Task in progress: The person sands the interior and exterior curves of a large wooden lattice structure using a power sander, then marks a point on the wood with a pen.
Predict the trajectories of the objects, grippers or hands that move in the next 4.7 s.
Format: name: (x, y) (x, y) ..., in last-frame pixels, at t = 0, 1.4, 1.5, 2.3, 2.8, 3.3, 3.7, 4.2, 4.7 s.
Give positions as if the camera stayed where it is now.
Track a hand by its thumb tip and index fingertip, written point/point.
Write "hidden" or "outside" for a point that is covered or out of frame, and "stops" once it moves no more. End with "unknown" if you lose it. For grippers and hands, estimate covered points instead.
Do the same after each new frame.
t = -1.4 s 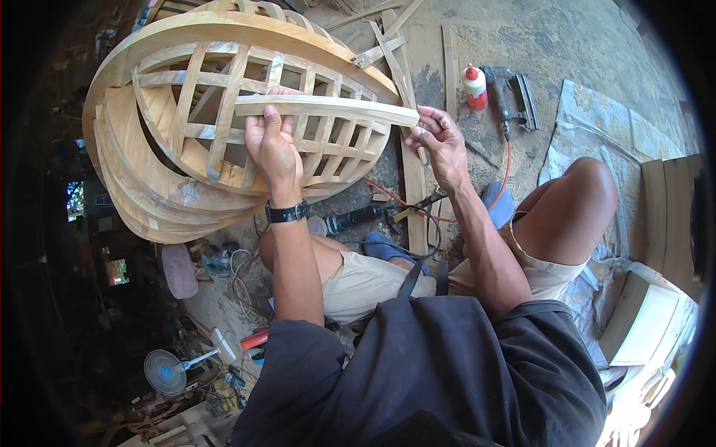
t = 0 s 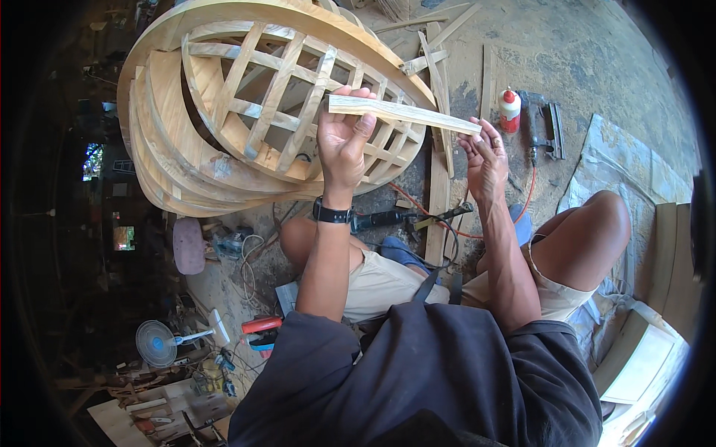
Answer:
short curved wooden strip: (405, 113) (405, 145) (403, 144) (435, 146) (422, 133) (411, 176) (414, 170) (417, 174) (401, 110)
left hand: (371, 117)/(351, 88) (380, 138)/(366, 124) (378, 137)/(364, 124) (402, 187)/(392, 169) (428, 142)/(412, 124) (413, 147)/(408, 134) (401, 157)/(403, 146) (422, 196)/(404, 157) (400, 104)/(389, 112)
right hand: (476, 135)/(481, 121) (452, 163)/(455, 157) (452, 163)/(455, 157) (435, 154)/(435, 131) (428, 165)/(424, 139) (415, 167)/(417, 152) (423, 157)/(428, 153) (434, 155)/(432, 158) (455, 158)/(450, 163)

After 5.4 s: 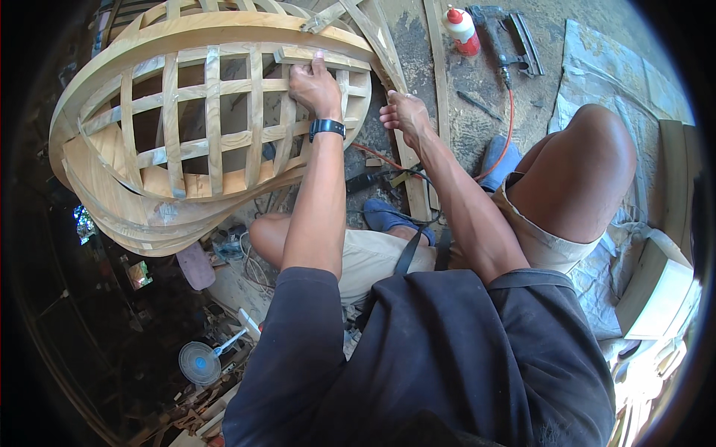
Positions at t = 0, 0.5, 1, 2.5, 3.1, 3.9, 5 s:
short curved wooden strip: (327, 59) (329, 58) (332, 54) hidden (325, 57) (341, 62) (353, 65)
left hand: (320, 53)/(316, 67) (321, 53)/(315, 58) (329, 52)/(317, 58) (325, 40)/(315, 50) (317, 46)/(309, 58) (324, 46)/(320, 65) (334, 45)/(337, 68)
right hand: (389, 90)/(386, 98) (372, 82)/(373, 83) (363, 66)/(366, 62) (357, 66)/(361, 63) (360, 76)/(364, 72) (364, 81)/(373, 67) (366, 85)/(372, 66)

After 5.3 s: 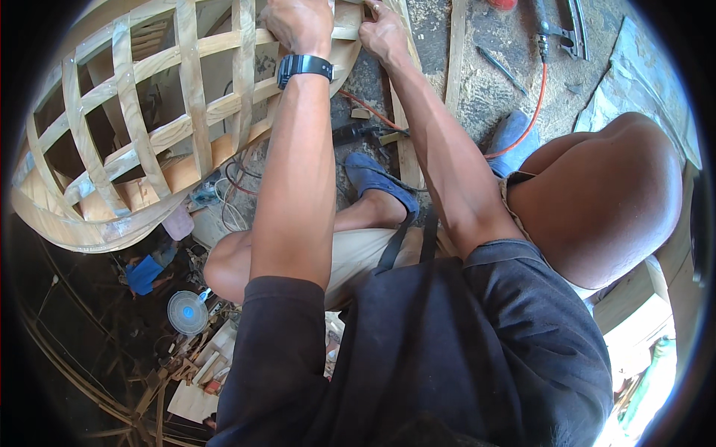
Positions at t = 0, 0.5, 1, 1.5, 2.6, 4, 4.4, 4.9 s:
black marker pen: (501, 69) (501, 69) (501, 69) (501, 69) (501, 69) (504, 58) (406, 54) (385, 46)
left hand: outside/(308, 3) outside/(301, 1) outside outside outside outside outside outside
right hand: (368, 21)/outside (395, 44)/(392, 45) (424, 84)/(428, 85) (408, 68)/(414, 68) (411, 144)/(409, 139) (496, 62)/(503, 70) (390, 34)/(388, 24) (373, 29)/(379, 16)

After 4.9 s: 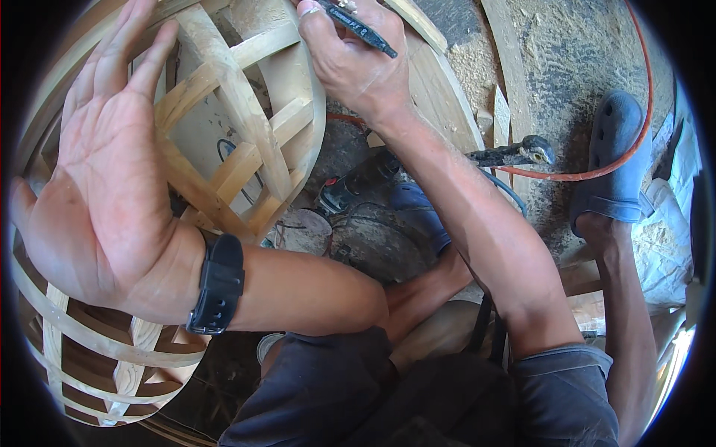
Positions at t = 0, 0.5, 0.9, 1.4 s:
black marker pen: (356, 26) (344, 30) stops
right hand: (313, 5)/outside (308, 3)/outside (298, 10)/outside (302, 8)/outside

